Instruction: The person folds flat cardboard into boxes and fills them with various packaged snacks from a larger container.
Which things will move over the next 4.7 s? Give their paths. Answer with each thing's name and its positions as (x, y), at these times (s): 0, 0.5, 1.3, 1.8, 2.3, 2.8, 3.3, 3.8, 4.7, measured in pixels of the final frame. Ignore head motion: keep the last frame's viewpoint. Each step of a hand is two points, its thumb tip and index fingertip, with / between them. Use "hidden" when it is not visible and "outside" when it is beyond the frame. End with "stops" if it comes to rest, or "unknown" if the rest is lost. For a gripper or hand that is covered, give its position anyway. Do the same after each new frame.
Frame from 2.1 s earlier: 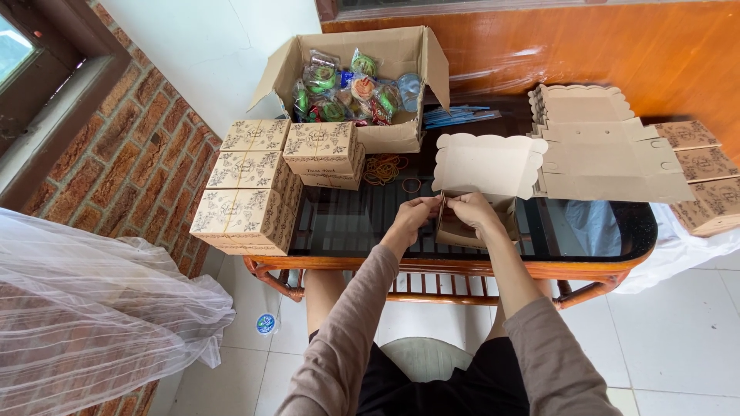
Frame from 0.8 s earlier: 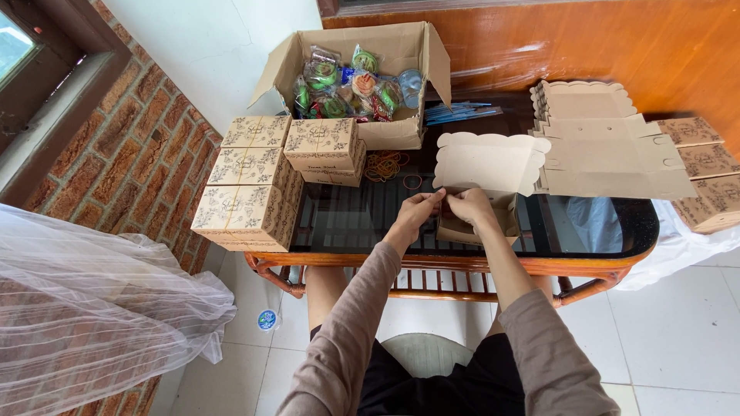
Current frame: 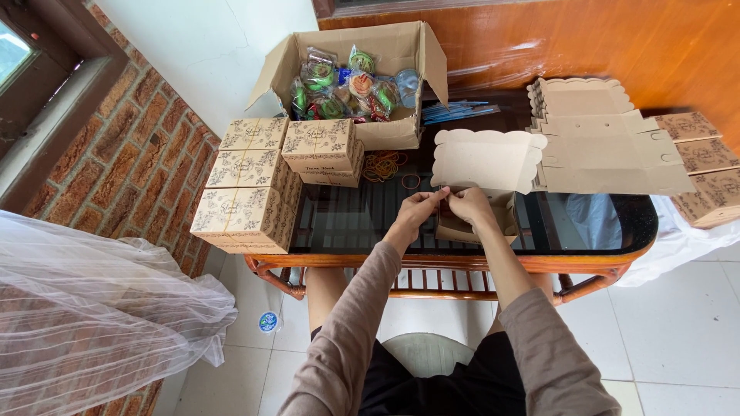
left hand: (450, 189)/(441, 199) (437, 196)/(437, 199) (455, 193)/(438, 186) (453, 130)/(443, 134) (491, 136)/(495, 124) (557, 155)/(526, 147) (528, 151)/(530, 148) (528, 155)/(542, 134) (522, 153)/(530, 137)
right hand: (445, 195)/(448, 204) (445, 202)/(447, 208) (535, 174)/(533, 163) (534, 150)/(549, 133) (551, 157)/(530, 163) (543, 177)/(535, 174) (529, 170)/(525, 169) (536, 147)/(534, 148) (518, 184)/(518, 184)

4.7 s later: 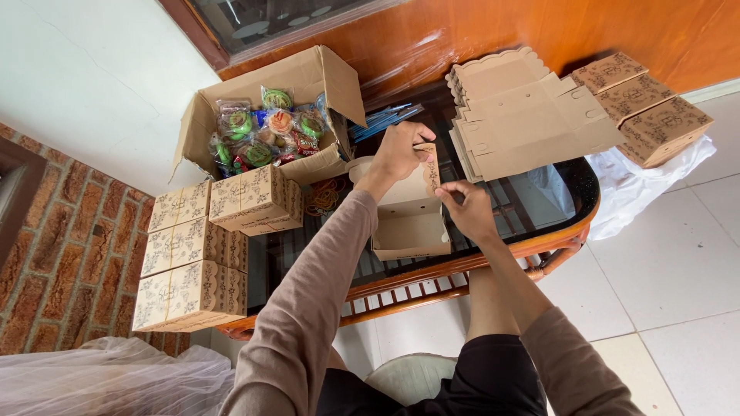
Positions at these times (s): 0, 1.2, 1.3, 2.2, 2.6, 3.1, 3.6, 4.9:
brown cardboard snack box with scalloped lid: (408, 205) (389, 197) (392, 202) (400, 207) (399, 205) (399, 206) (399, 206) (378, 214)
left hand: (434, 157)/(437, 138) (442, 181)/(442, 191) (435, 173)/(437, 182) (414, 162)/(411, 155) (420, 162)/(416, 151) (420, 162)/(416, 152) (417, 162)/(415, 153) (334, 186)/(345, 175)
right hand: (439, 189)/(440, 188) (440, 199)/(443, 200) (436, 200)/(439, 196) (431, 198)/(433, 192) (433, 174)/(432, 165) (424, 149)/(421, 144) (434, 185)/(432, 180) (361, 171)/(356, 173)

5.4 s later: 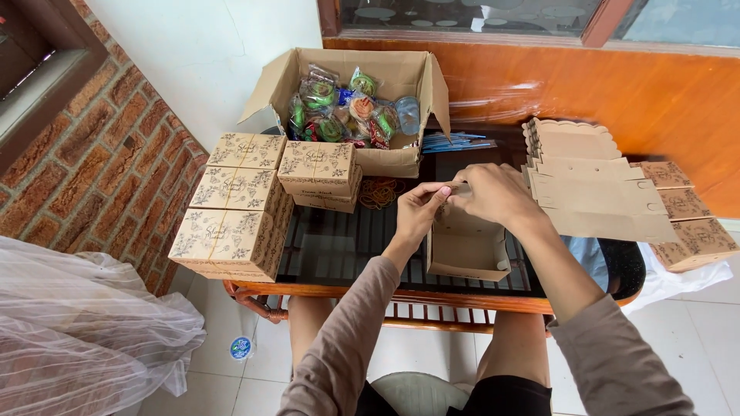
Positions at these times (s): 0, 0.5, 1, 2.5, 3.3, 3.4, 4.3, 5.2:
brown cardboard snack box with scalloped lid: (467, 231) (468, 230) (474, 233) (481, 238) (489, 239) stops
left hand: (451, 188)/(450, 181) (451, 184)/(450, 178) (447, 191)/(446, 187) (462, 197)/(460, 192) (470, 191)/(469, 186) (471, 192)/(472, 187) (462, 196)/(463, 192) (475, 222)/(465, 214)
right hand: (458, 197)/(458, 193) (454, 192)/(466, 203) (454, 189)/(457, 194) (469, 203)/(474, 204) (470, 204)/(471, 200) (472, 204)/(481, 206) (472, 205)/(487, 213) (489, 212)/(490, 186)

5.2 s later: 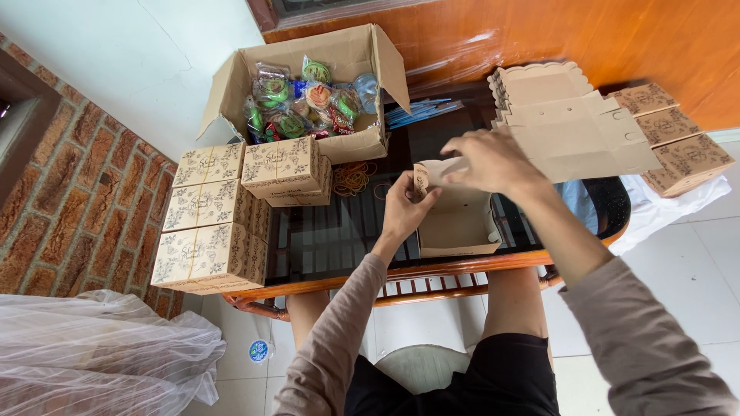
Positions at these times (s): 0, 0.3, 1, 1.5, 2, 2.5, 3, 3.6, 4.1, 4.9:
left hand: (439, 192)/(427, 186) (430, 175)/(422, 180) (402, 158)/(416, 151) (414, 171)/(422, 164) (459, 166)/(466, 165) (468, 168)/(474, 168) (406, 172)/(414, 170) (406, 181)/(416, 167) (412, 172)/(393, 162) (521, 167)/(498, 173)
right hand: (445, 181)/(444, 153) (494, 172)/(491, 153) (506, 154)/(495, 142) (502, 169)/(494, 162) (498, 171)/(498, 166) (498, 171)/(499, 166) (493, 173)/(493, 167) (499, 179)/(493, 164) (500, 168)/(502, 162) (505, 184)/(506, 179)

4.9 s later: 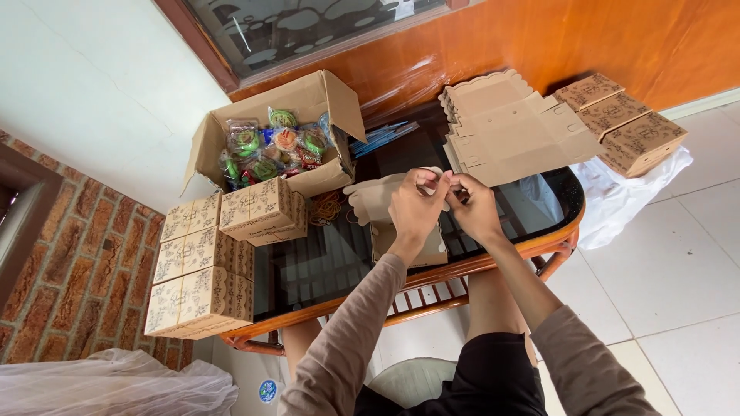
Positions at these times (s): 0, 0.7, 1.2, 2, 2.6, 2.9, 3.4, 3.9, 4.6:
left hand: (449, 174)/(434, 183) (435, 179)/(428, 182) (435, 188)/(434, 183) (430, 189)/(432, 187) (433, 188)/(432, 186) (430, 187)/(431, 186) stops

